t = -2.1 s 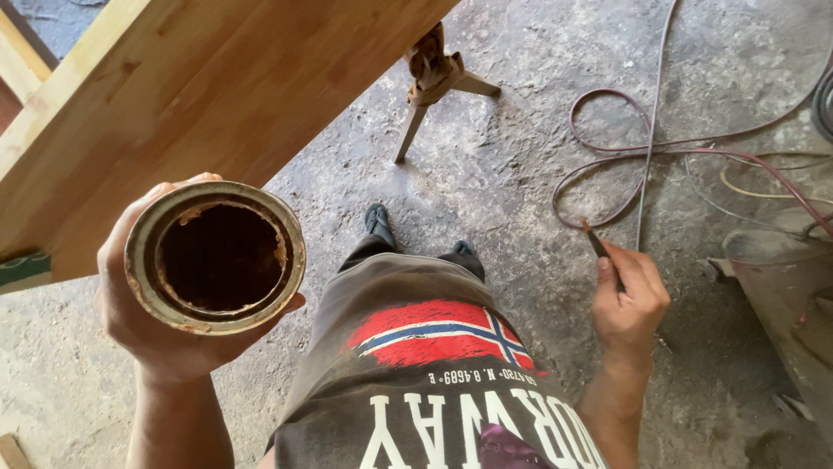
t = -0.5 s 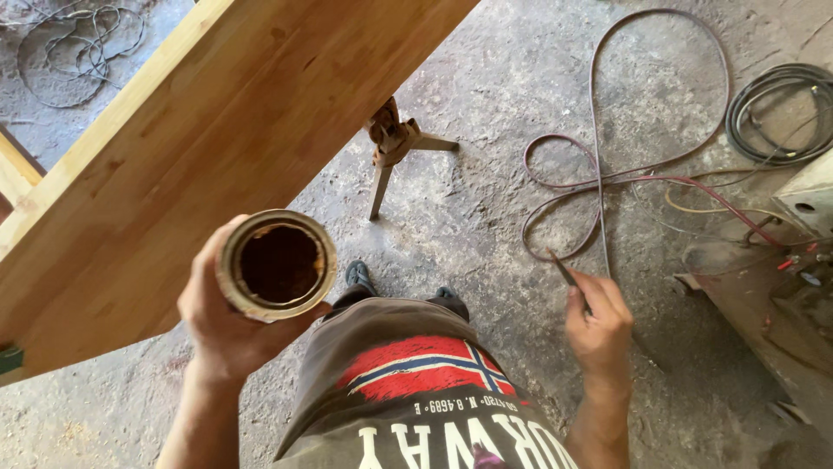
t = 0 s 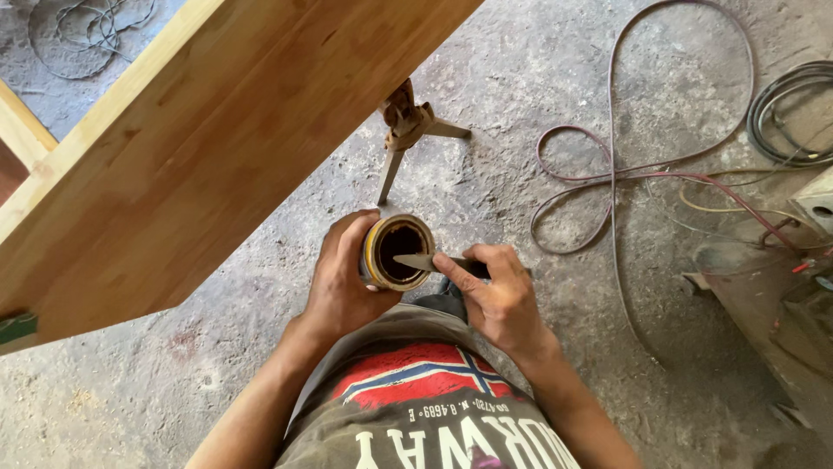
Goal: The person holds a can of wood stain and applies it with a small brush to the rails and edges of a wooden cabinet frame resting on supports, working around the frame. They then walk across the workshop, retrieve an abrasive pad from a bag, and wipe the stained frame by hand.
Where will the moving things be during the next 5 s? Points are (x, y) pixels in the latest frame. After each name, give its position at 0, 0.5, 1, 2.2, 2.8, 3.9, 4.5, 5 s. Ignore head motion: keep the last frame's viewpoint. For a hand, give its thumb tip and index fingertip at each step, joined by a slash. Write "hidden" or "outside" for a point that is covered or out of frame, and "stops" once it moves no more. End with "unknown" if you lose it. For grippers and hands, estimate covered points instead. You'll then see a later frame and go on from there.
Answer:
small yellow-labelled tin can: (396, 253) (327, 270) (114, 420) outside outside outside outside outside
knife with a dark handle: (440, 264) (490, 273) (305, 308) outside hidden outside outside outside
left hand: (397, 283)/(375, 217) (350, 305)/(299, 245) (162, 424)/(69, 418) outside outside outside outside outside
right hand: (465, 277)/(441, 258) (504, 285)/(496, 267) (311, 316)/(298, 305) outside outside outside outside outside

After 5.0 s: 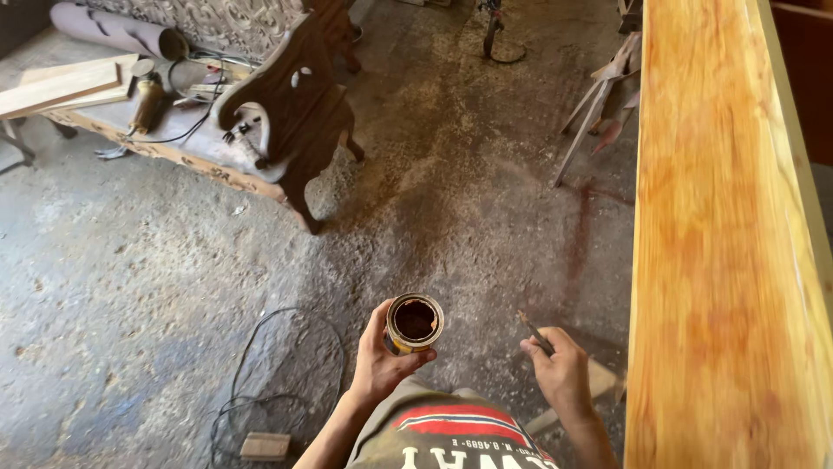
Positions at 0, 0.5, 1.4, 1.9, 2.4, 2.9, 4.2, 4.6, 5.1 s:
small yellow-labelled tin can: (414, 323) (464, 162) outside outside outside outside (373, 31) (354, 119) (339, 133)
knife with a dark handle: (538, 336) (604, 203) (539, 24) outside outside outside (389, 39) (351, 78) (311, 122)
left hand: (434, 355)/(405, 298) (480, 180)/(455, 153) (480, 4)/outside outside outside outside (387, 23)/(358, 37) (362, 110)/(340, 128) (342, 122)/(327, 146)
right hand: (525, 341)/(535, 341) (590, 200)/(596, 194) (541, 31)/(538, 33) outside outside outside (399, 32)/(400, 38) (358, 66)/(353, 72) (318, 110)/(313, 117)

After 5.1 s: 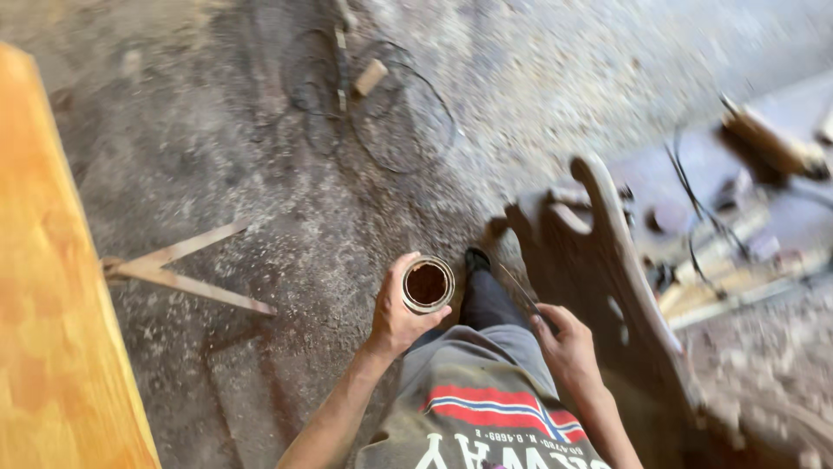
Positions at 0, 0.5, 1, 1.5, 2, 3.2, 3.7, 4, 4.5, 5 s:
small yellow-labelled tin can: (426, 284) (343, 294) outside outside outside outside outside outside outside outside
knife with a dark handle: (527, 297) (435, 203) (304, 389) outside outside outside outside outside outside outside
left hand: (447, 307)/(413, 252) (384, 297)/(314, 283) outside outside outside outside outside outside outside outside
right hand: (534, 317)/(536, 307) (427, 210)/(426, 202) (318, 387)/(309, 378) outside outside outside outside outside outside outside

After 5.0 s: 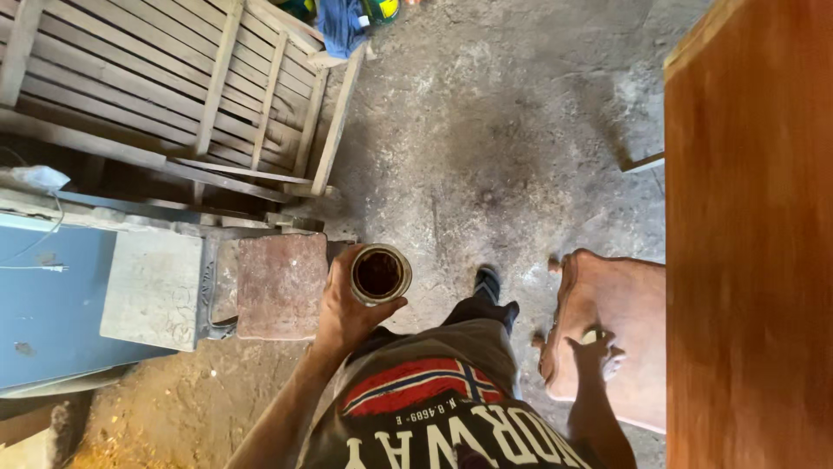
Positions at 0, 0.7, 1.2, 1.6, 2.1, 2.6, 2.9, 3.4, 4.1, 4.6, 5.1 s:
small yellow-labelled tin can: (379, 275) (437, 144) (422, 11) outside outside outside outside outside outside outside hidden
knife with a dark handle: (564, 272) (547, 151) (446, 4) outside outside outside outside outside outside stops
round metal can lid: (590, 337) (521, 168) (422, 8) outside outside outside outside outside outside outside hidden
left hand: (401, 298)/(362, 245) (450, 171)/(420, 108) (421, 34)/outside outside outside outside outside outside outside outside outside
right hand: (564, 333)/(613, 325) (521, 180)/(536, 159) (420, 39)/outside outside outside outside outside outside outside outside outside

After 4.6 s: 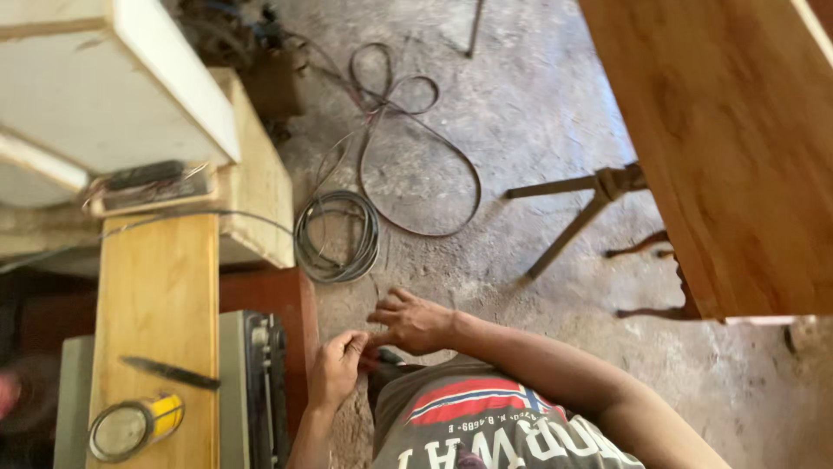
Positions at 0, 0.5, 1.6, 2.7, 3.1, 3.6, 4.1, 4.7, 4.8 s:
left hand: (365, 335)/(372, 339) (440, 402)/(439, 401) outside outside outside outside outside outside outside
right hand: (391, 344)/(366, 344) (526, 390)/(530, 389) outside outside outside outside outside outside outside

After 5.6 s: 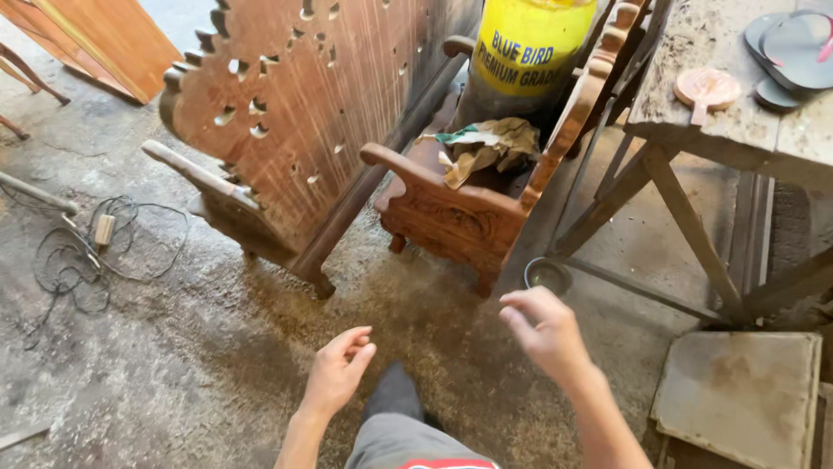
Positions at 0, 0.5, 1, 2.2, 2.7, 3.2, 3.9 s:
yellow Blue Bird sack of sandpaper scraps: (527, 55) (527, 55) (547, 44) (517, 104) (529, 122) (518, 150) (504, 129)
left hand: (372, 347)/(367, 329) (459, 119)/(445, 90) (531, 69)/(531, 68) (486, 57)/(485, 61) (499, 148)/(499, 148) (498, 172)/(496, 171) (502, 144)/(511, 144)
right hand: (506, 312)/(507, 300) outside outside outside outside (601, 31)/(582, 19) (587, 89)/(593, 92)

